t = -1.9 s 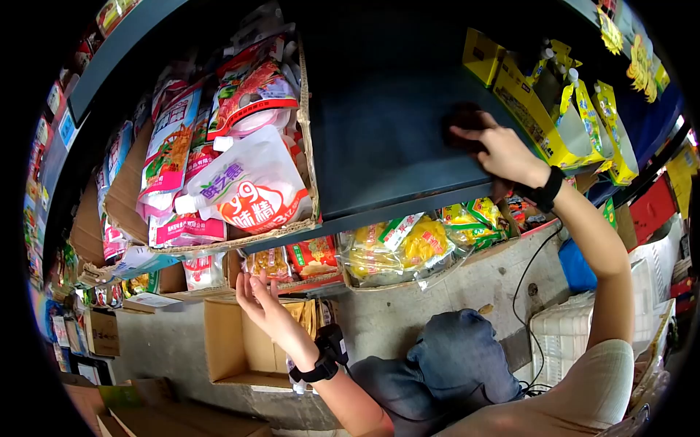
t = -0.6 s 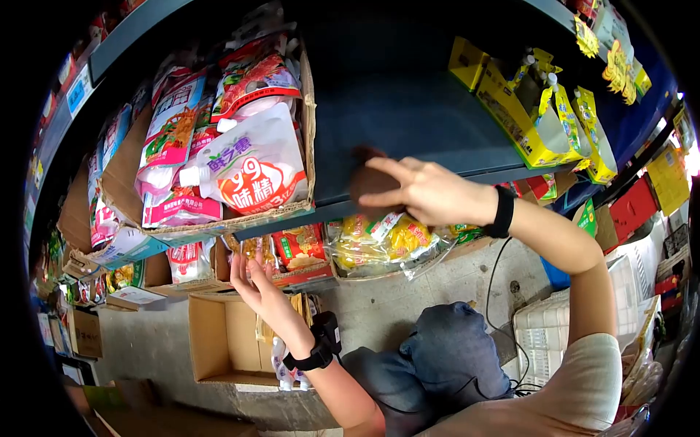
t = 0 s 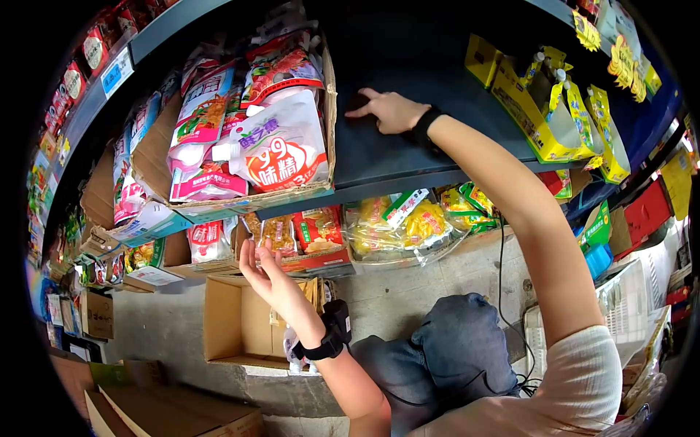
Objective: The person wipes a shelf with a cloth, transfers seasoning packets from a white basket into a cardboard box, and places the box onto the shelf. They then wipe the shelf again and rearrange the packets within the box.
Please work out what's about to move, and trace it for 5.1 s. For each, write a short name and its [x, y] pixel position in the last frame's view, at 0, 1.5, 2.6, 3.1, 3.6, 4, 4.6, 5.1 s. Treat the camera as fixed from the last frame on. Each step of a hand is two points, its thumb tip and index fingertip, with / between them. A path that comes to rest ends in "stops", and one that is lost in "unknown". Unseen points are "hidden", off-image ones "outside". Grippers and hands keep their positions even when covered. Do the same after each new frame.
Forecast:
dark brown cloth: [361, 109] [557, 264] [601, 279] [576, 308] hidden hidden hidden hidden
left hand: [257, 247]/[247, 238] [428, 244]/[413, 219] [434, 258]/[428, 234] [417, 259]/[412, 235] [262, 293]/[256, 269] [260, 384]/[249, 378] [273, 309]/[260, 304] [288, 303]/[289, 309]
right hand: [384, 119]/[346, 112] [570, 269]/[585, 238] [630, 287]/[630, 277] [589, 316]/[598, 300] [519, 273]/[513, 261] [332, 303]/[327, 300] [319, 298]/[330, 293] [319, 300]/[324, 298]

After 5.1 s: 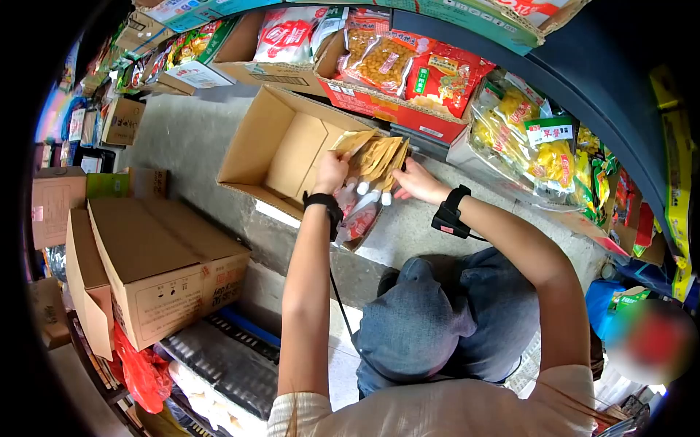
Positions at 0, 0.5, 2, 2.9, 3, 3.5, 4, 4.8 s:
open cardboard box: [306, 164] [306, 164] [306, 164] [313, 163] [312, 162] [308, 177] [308, 176] [283, 195]
bunch of gold and white seasoning pouches: [372, 158] [369, 159] [360, 157] [365, 162] [365, 162] [360, 197] [356, 193] [326, 192]
red and white spouted MSG pouch: [361, 219] [361, 219] [361, 219] [361, 219] [361, 219] [331, 240] [328, 234] [307, 262]
red and white spouted MSG pouch: [331, 206] [331, 206] [331, 206] [331, 206] [331, 206] [311, 221] [305, 218] [277, 239]
left hand: [349, 150]/[344, 157] [344, 151]/[342, 164] [340, 149]/[346, 156] [314, 223]/[295, 217] [324, 226]/[308, 217] [297, 245]/[294, 242] [303, 232]/[292, 228] [282, 259]/[276, 255]
right hand: [390, 166]/[394, 165] [387, 163]/[399, 166] [375, 150]/[382, 164] [400, 157]/[403, 152] [401, 158]/[404, 151] [400, 192]/[403, 188] [387, 188]/[382, 168] [383, 195]/[360, 168]

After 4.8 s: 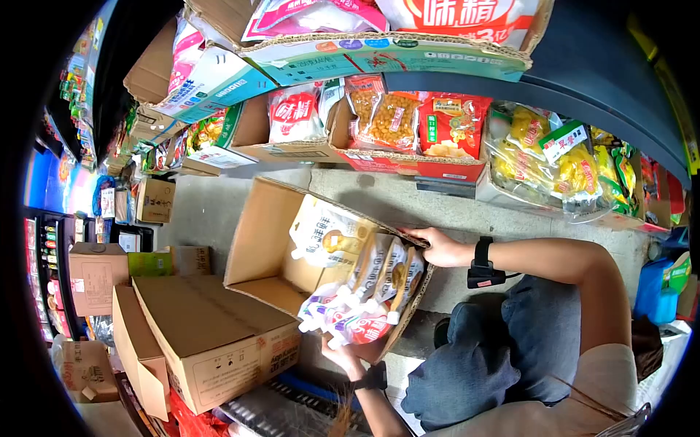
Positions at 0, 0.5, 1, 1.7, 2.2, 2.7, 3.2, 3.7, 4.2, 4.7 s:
open cardboard box: [326, 265] [285, 287] [283, 320] [356, 347] [491, 418] hidden hidden hidden [663, 86] hidden
bunch of gold and white seasoning pouches: [366, 257] [333, 290] [350, 372] [443, 419] [581, 435] hidden hidden hidden [666, 111] hidden
red and white spouted MSG pouch: [359, 326] [323, 378] outside outside outside hidden hidden [679, 231] [643, 93] [624, 28]
red and white spouted MSG pouch: [327, 309] [271, 348] [250, 406] [275, 419] outside hidden hidden hidden hidden hidden
left hand: [335, 324]/[328, 320] [287, 362]/[294, 357] [256, 400]/[264, 390] [279, 418]/[272, 394] outside unknown
right hand: [421, 249]/[394, 228] [439, 292]/[391, 241] [535, 427]/[460, 341] outside/[551, 396] unknown

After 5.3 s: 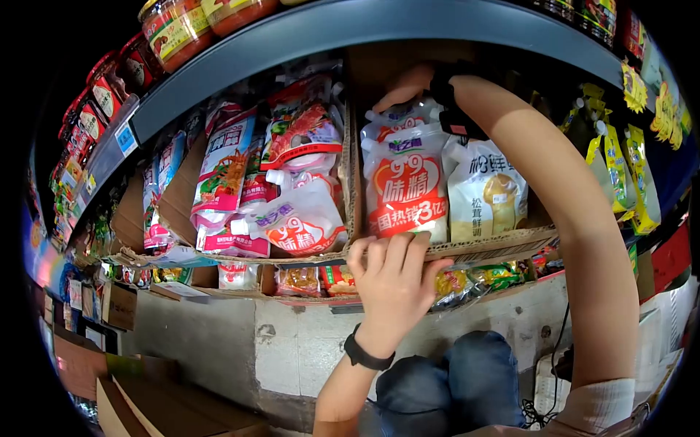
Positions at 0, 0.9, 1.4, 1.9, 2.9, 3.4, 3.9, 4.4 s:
open cardboard box: [443, 164] [462, 173] [468, 179] [468, 179] [468, 179] [455, 168] [454, 165] [447, 163]
bunch of gold and white seasoning pouches: [485, 186] [494, 186] [497, 188] [497, 188] [514, 178] [522, 184] [516, 181] [515, 167]
red and white spouted MSG pouch: [406, 186] [417, 211] [429, 204] [430, 211] [422, 198] [408, 204] [406, 205] [411, 182]
red and white spouted MSG pouch: [402, 118] [404, 148] [407, 131] [409, 127] [445, 143] [428, 144] [422, 137] [419, 119]
left hand: [442, 255]/[425, 233] [440, 257]/[407, 209] [410, 162]/[403, 140] [385, 161]/[380, 164] [459, 234]/[472, 200] [448, 259]/[453, 228] [437, 279]/[440, 250] [400, 262]/[436, 230]
right hand: [373, 112]/[390, 99] [452, 137]/[431, 143] [411, 130]/[397, 125] [417, 140]/[381, 121] [510, 154]/[502, 151] [558, 142]/[549, 135] [535, 261]/[571, 203] [520, 235]/[556, 198]

